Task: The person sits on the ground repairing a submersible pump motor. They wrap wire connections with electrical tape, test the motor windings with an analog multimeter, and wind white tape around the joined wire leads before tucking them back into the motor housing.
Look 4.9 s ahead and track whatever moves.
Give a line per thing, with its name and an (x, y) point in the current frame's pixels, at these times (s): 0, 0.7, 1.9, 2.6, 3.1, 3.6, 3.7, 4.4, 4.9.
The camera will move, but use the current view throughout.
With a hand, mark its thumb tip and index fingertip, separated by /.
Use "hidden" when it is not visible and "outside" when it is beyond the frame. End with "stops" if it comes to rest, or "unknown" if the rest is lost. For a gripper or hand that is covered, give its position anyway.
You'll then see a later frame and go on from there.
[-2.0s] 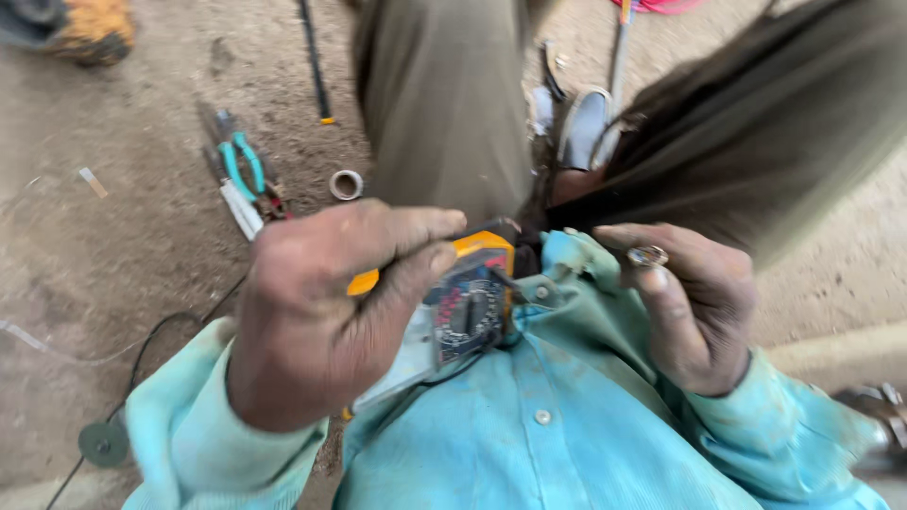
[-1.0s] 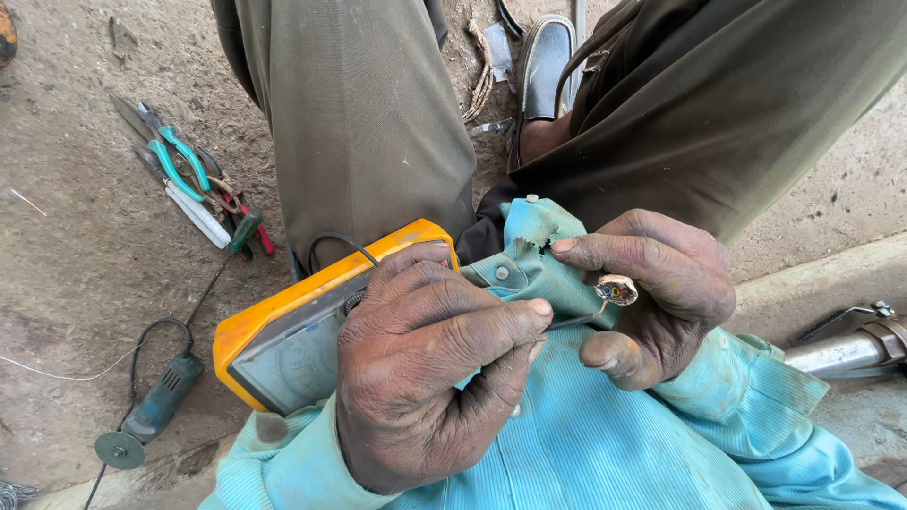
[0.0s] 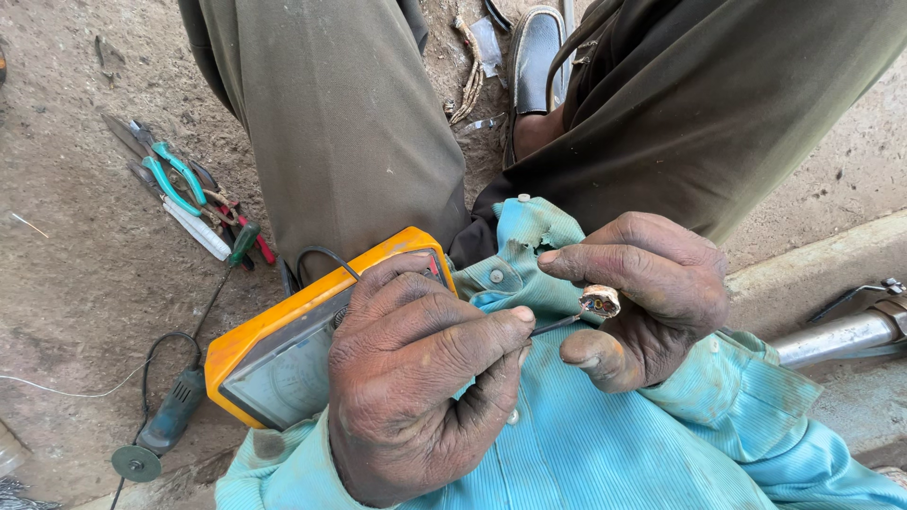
thin black test wire: (553, 326) (542, 326) (530, 317) (524, 310) (525, 307) (524, 304) (524, 304) (525, 296) (469, 189)
small metal clip: (599, 302) (595, 306) (565, 290) (564, 292) (554, 292) (548, 297) hidden hidden hidden
left hand: (528, 347)/(528, 320) (529, 343)/(524, 321) (511, 338)/(500, 327) (506, 334)/(498, 326) (508, 331)/(495, 324) (517, 322)/(504, 318) (504, 333)/(495, 330) (527, 306)/(509, 302) (11, 237)/(11, 226)
right hand: (558, 367)/(556, 252) (546, 329)/(548, 257) (554, 298)/(564, 234) (568, 308)/(574, 259) (562, 301)/(569, 270) (556, 295)/(562, 274) (554, 296)/(554, 272) (556, 284)/(564, 271) (628, 190)/(643, 178)

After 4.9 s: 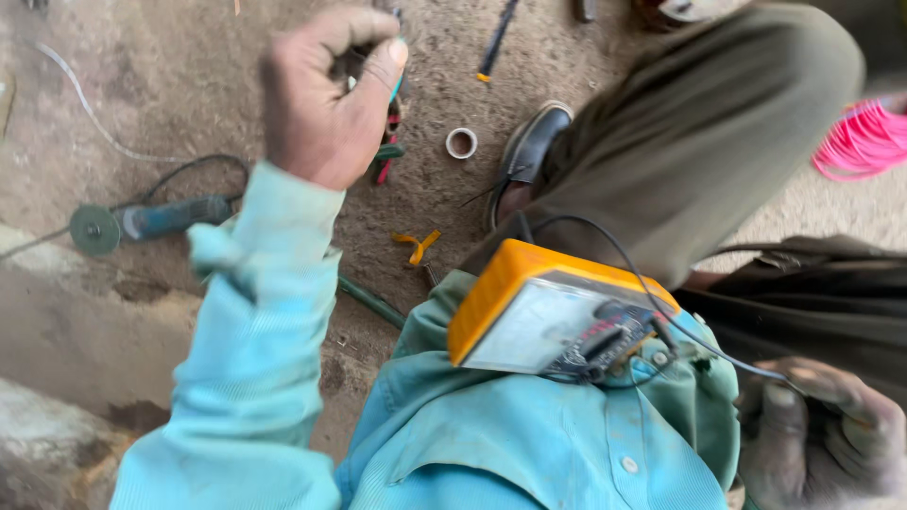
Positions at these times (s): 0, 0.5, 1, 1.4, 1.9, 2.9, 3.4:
thin black test wire: (645, 290) (707, 233) (599, 239) (555, 180) (707, 143) (739, 240) (738, 230)
left hand: (399, 55)/(401, 46) (418, 233)/(416, 232) (516, 166)/(527, 149) outside outside outside outside
right hand: (786, 393)/(807, 395) (864, 404)/(869, 409) (787, 398)/(802, 391) (725, 375)/(732, 367) (713, 371)/(732, 366) (699, 364)/(727, 351) (721, 372)/(739, 363)

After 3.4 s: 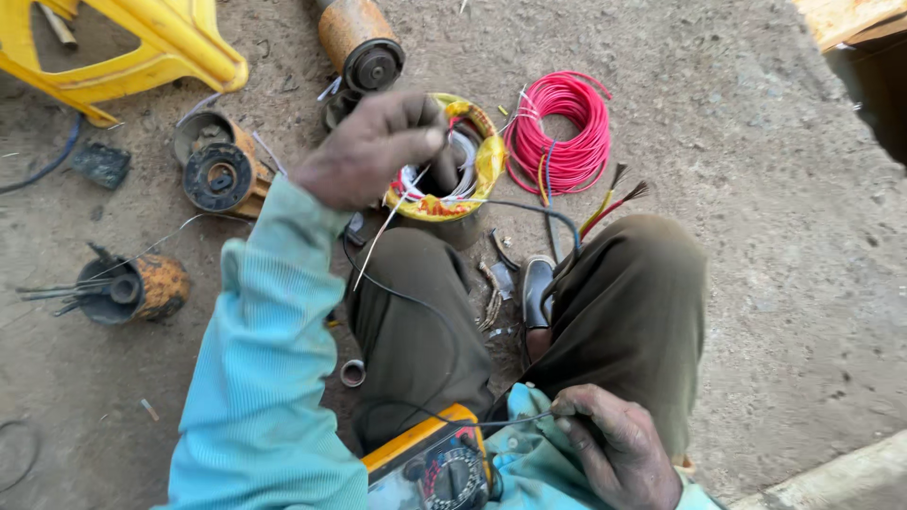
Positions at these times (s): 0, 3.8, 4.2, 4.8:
thin black test wire: (453, 354) (440, 377) (410, 399) (389, 318)
right hand: (566, 418)/(561, 406) (613, 396)/(614, 381) (598, 402)/(594, 396) (593, 417)/(594, 403)

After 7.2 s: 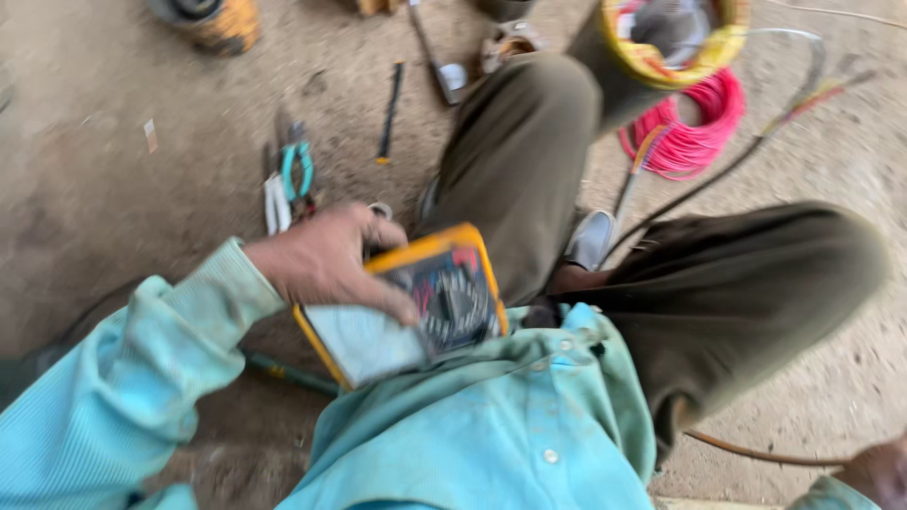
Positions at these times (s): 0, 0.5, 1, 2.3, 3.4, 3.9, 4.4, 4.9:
yellow analog multimeter: (404, 309) (107, 249) (284, 352) hidden (268, 352) (268, 352) (268, 352) hidden
white tape roll: (380, 213) (380, 213) (380, 213) (380, 213) (380, 213) (380, 213) (380, 213) (332, 157)
three-core cable with red, yellow and blue leads: (772, 127) hidden hidden (754, 87) hidden hidden hidden (903, 229)
left hand: (410, 318)/(405, 262) (131, 255)/(50, 250) (304, 328)/(247, 335) (736, 83)/(760, 8) unknown

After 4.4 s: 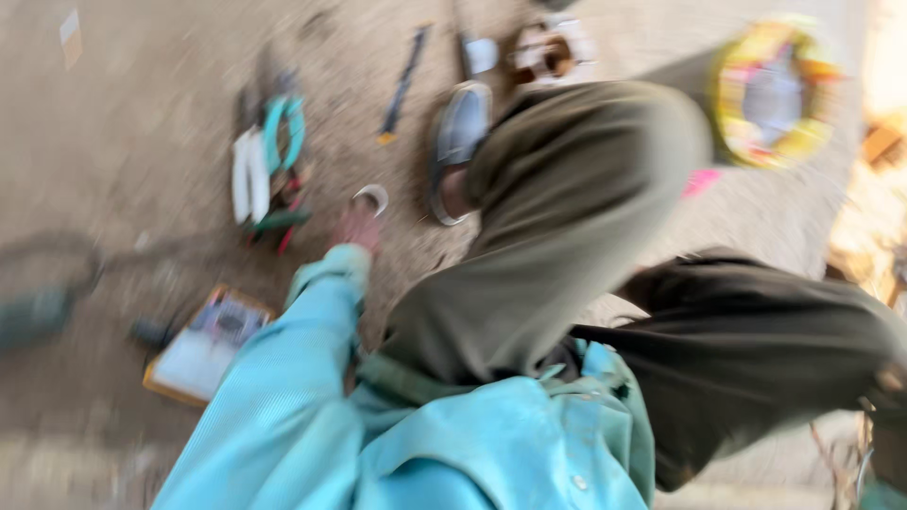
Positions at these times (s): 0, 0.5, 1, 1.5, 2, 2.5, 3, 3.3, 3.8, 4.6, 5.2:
white tape roll: (370, 200) (336, 137) (803, 311) (777, 323) (803, 332) (799, 339) (811, 342) (801, 336) (778, 335) (774, 343) (894, 277)
three-core cable with red, yellow and blue leads: hidden (864, 376) (847, 389) (833, 377) (844, 388) (843, 383) (834, 379) (825, 368) (848, 390) (856, 388) (857, 329)
left hand: (379, 217)/(376, 190) (359, 133)/(351, 133) (791, 346)/(821, 327) (776, 353)/(781, 337) (811, 358)/(805, 351) (815, 359)/(816, 339) (833, 373)/(830, 355) (821, 364)/(825, 346) (797, 355)/(802, 340) (797, 380)/(797, 360) outside/(869, 295)
right hand: (883, 368)/outside (844, 366)/(866, 364) (823, 387)/(848, 387) (821, 376)/(857, 345) (821, 381)/(858, 350) (820, 368)/(827, 349) (808, 362)/(818, 357) (805, 352)/(809, 353) (827, 371)/(840, 360) (835, 375)/(857, 370) (827, 320)/(846, 317)

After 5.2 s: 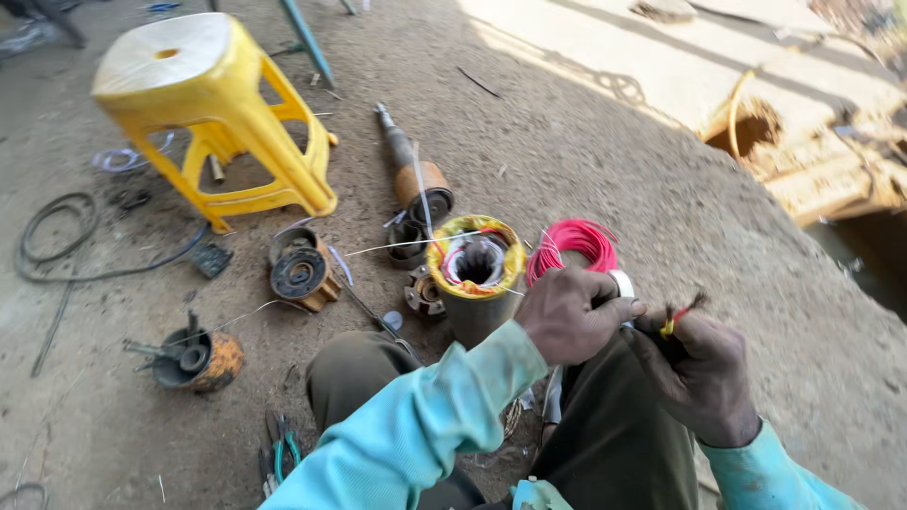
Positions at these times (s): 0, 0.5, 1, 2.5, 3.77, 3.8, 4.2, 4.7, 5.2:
white tape roll: (621, 289) (614, 272) (610, 205) (574, 291) (562, 258) (564, 261) (575, 315) (562, 290) (550, 253)
three-core cable with red, yellow and blue leads: (663, 330) (661, 238) (663, 220) (635, 291) (631, 334) (632, 332) (640, 312) (630, 327) (627, 326)
left hand: (637, 311)/(620, 311) (619, 250)/(594, 251) (615, 268)/(604, 207) (571, 266)/(557, 276) (589, 272)/(567, 292) (589, 269)/(570, 293) (596, 330)/(592, 313) (559, 267)/(550, 289) (576, 275)/(561, 284)
right hand: (640, 340)/(647, 328) (642, 257)/(647, 250) (637, 226)/(624, 230) (603, 289)/(599, 269) (588, 312)/(583, 291) (589, 309)/(584, 288) (591, 299)/(581, 295) (580, 299)/(576, 282) (578, 312)/(572, 285)

